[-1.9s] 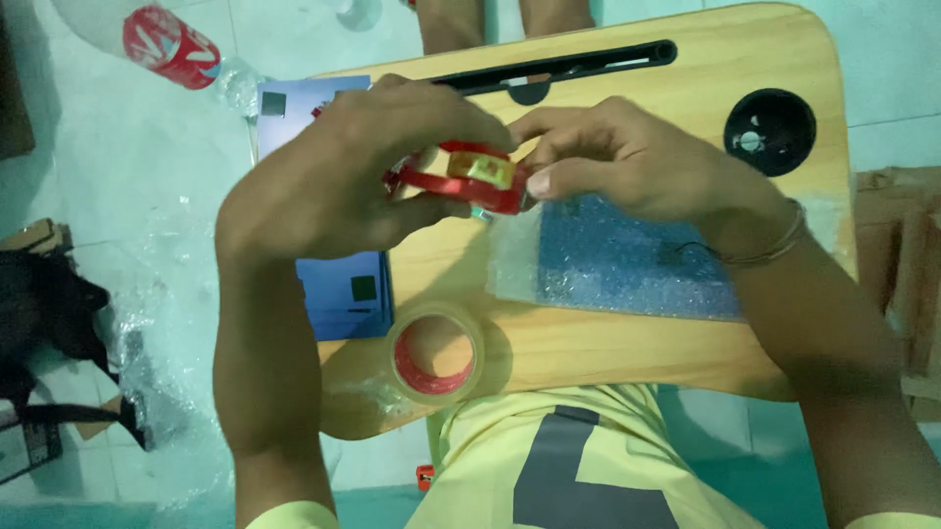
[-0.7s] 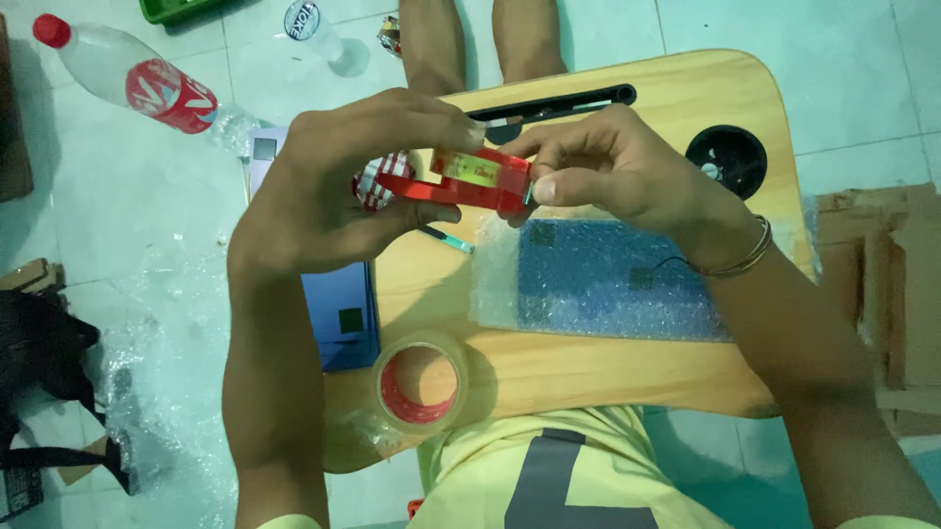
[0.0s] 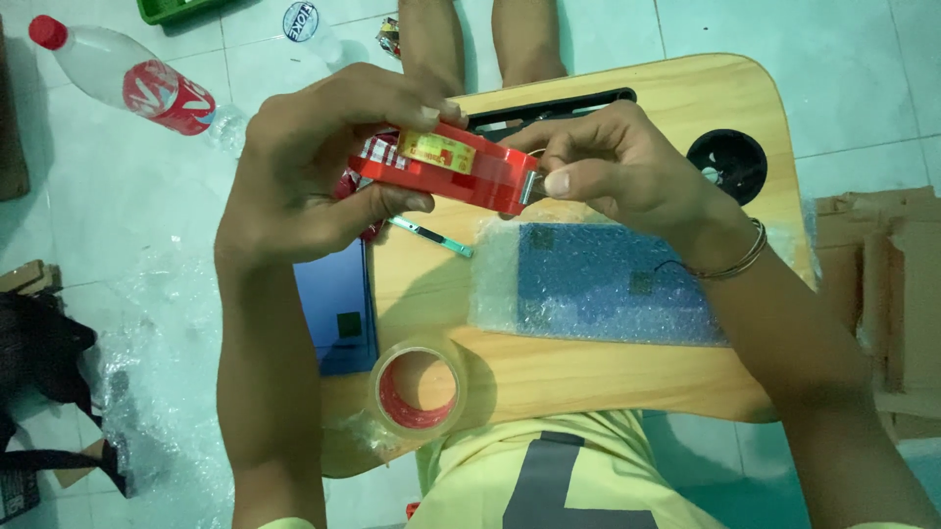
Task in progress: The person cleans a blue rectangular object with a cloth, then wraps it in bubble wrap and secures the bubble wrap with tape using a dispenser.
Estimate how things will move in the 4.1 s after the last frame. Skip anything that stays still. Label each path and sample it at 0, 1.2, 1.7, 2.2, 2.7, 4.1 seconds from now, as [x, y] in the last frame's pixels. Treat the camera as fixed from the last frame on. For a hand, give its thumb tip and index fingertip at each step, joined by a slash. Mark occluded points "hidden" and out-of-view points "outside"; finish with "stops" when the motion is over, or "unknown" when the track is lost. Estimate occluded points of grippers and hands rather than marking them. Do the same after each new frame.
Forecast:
red tape dispenser: [445, 168] [451, 179] [445, 187] [443, 172] [439, 172] [495, 175]
left hand: [423, 193]/[425, 122] [410, 213]/[400, 157] [385, 225]/[388, 164] [388, 197]/[387, 142] [389, 198]/[392, 145] [522, 207]/[540, 154]
right hand: [547, 181]/[539, 195] [532, 222]/[512, 236] [531, 237]/[490, 234] [519, 230]/[486, 224] [519, 227]/[479, 219] [597, 217]/[601, 192]

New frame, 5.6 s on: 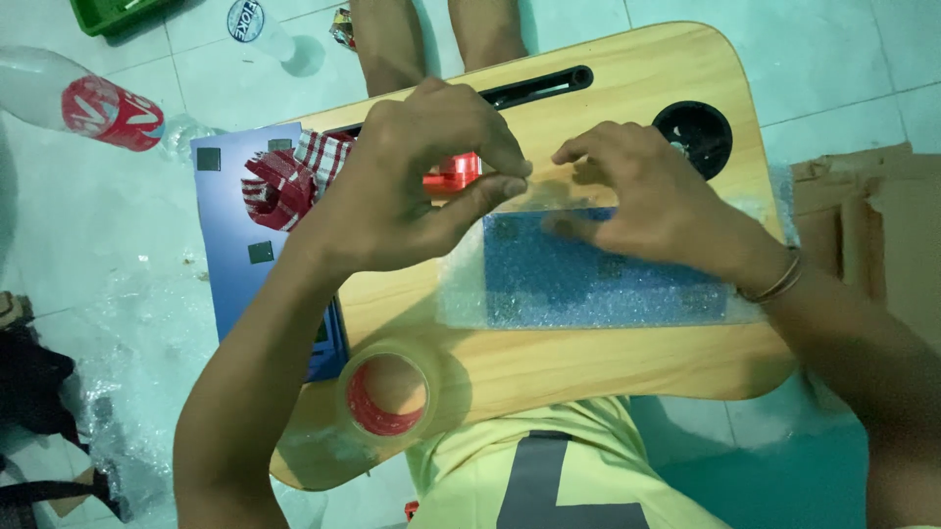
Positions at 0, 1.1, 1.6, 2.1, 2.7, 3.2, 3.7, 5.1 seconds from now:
red tape dispenser: [450, 173] [450, 173] [450, 173] [450, 173] [450, 173] [450, 173] [450, 173] [434, 163]
blue panel in bubble wrap: [606, 270] [610, 282] [622, 280] [627, 267] [626, 265] [634, 254] [627, 265] [602, 263]
left hand: [526, 179]/[514, 189] [505, 193]/[507, 204] [515, 236]/[510, 240] [515, 221]/[526, 214] [520, 231]/[561, 231] [514, 203]/[508, 189] [539, 217]/[547, 185] [447, 193]/[435, 136]
right hand: [543, 233]/[554, 160] [541, 269]/[553, 242] [551, 259]/[567, 235] [562, 232]/[572, 202] [563, 232]/[571, 192] [576, 223]/[592, 183] [569, 238]/[578, 196] [448, 163]/[456, 137]

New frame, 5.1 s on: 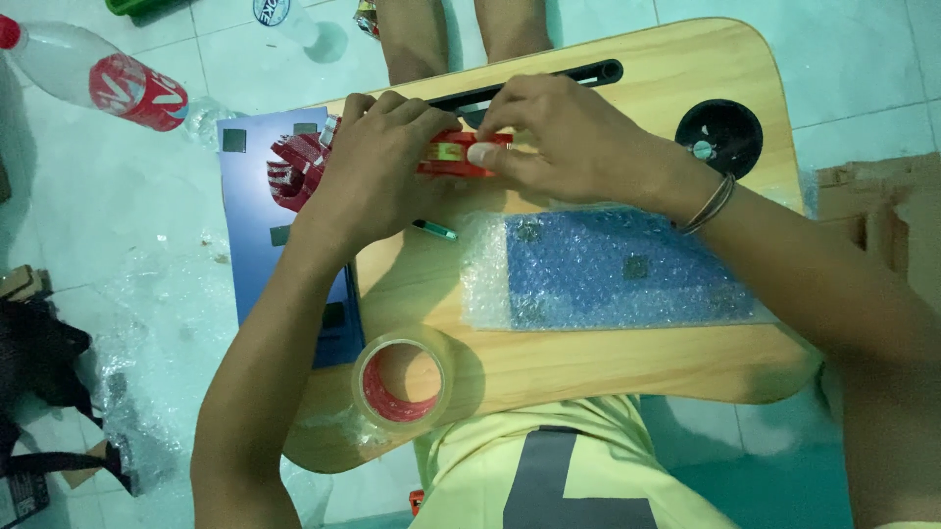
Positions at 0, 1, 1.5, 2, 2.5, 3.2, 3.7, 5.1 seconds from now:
red tape dispenser: [460, 154] [471, 155] [477, 151] [485, 149] [491, 154] [502, 156] [479, 143] [467, 150]
left hand: [468, 186]/[459, 129] [454, 176]/[465, 124] [464, 171]/[474, 116] [467, 167]/[480, 114] [478, 173]/[485, 121] [472, 170]/[488, 118] [463, 165]/[467, 107] [581, 222]/[600, 223]
right hand: [473, 156]/[481, 130] [519, 144]/[521, 166] [543, 158]/[559, 170] [543, 157]/[553, 168] [549, 154]/[564, 168] [554, 156]/[569, 170] [590, 132]/[591, 149] [610, 198]/[617, 254]

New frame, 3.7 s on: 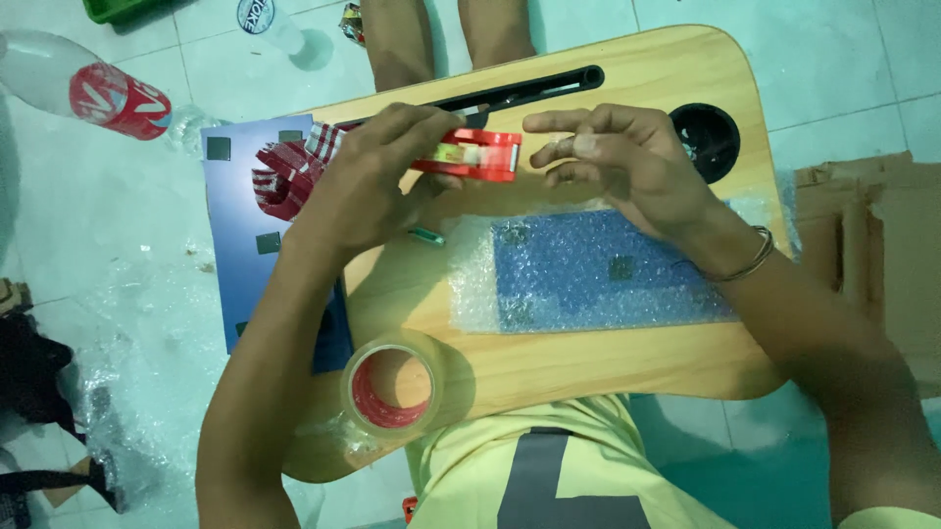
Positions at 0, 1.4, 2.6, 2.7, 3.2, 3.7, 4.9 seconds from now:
left hand: [454, 176]/[457, 119] [571, 233]/[590, 234] [546, 157]/[545, 170] [559, 146]/[552, 160] [618, 197]/[611, 207] [593, 276]/[615, 252] [620, 245]/[638, 197]
right hand: [577, 142]/[579, 159] [599, 208]/[607, 262] [623, 261]/[624, 218] [623, 267]/[620, 194] [620, 274]/[614, 211] [624, 257]/[617, 208] [642, 259]/[656, 185]

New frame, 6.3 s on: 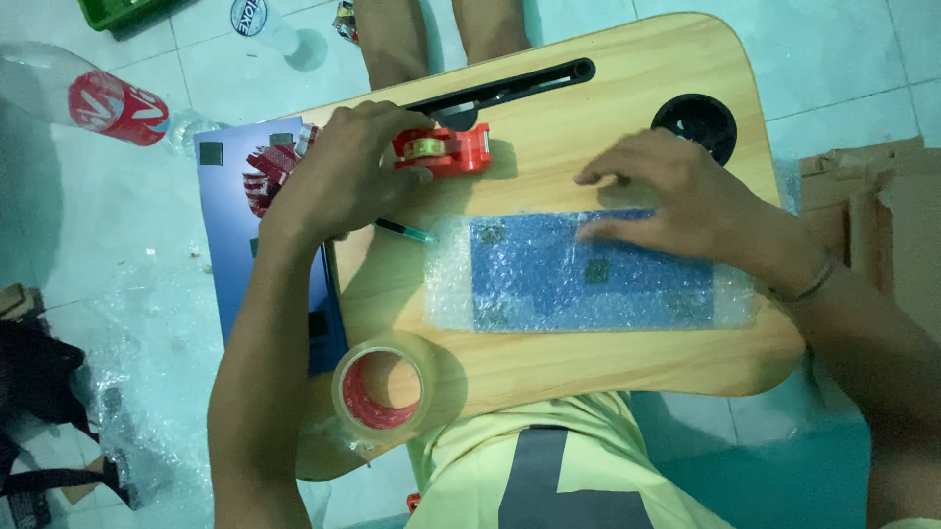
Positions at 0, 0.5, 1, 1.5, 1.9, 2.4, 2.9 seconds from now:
red tape dispenser: [440, 151] [478, 166] [491, 171] [496, 174] [493, 183] [488, 182] [477, 172]
left hand: [416, 177]/[432, 125] [451, 182]/[478, 137] [457, 180]/[485, 142] [462, 176]/[498, 150] [464, 188]/[493, 149] [456, 190]/[489, 147] [445, 175]/[473, 133]
right hand: [576, 235]/[575, 181] [511, 180]/[508, 155] [534, 162]/[516, 147] [512, 199]/[512, 172] [538, 184]/[519, 181] [543, 182]/[528, 196] [547, 172]/[530, 192]

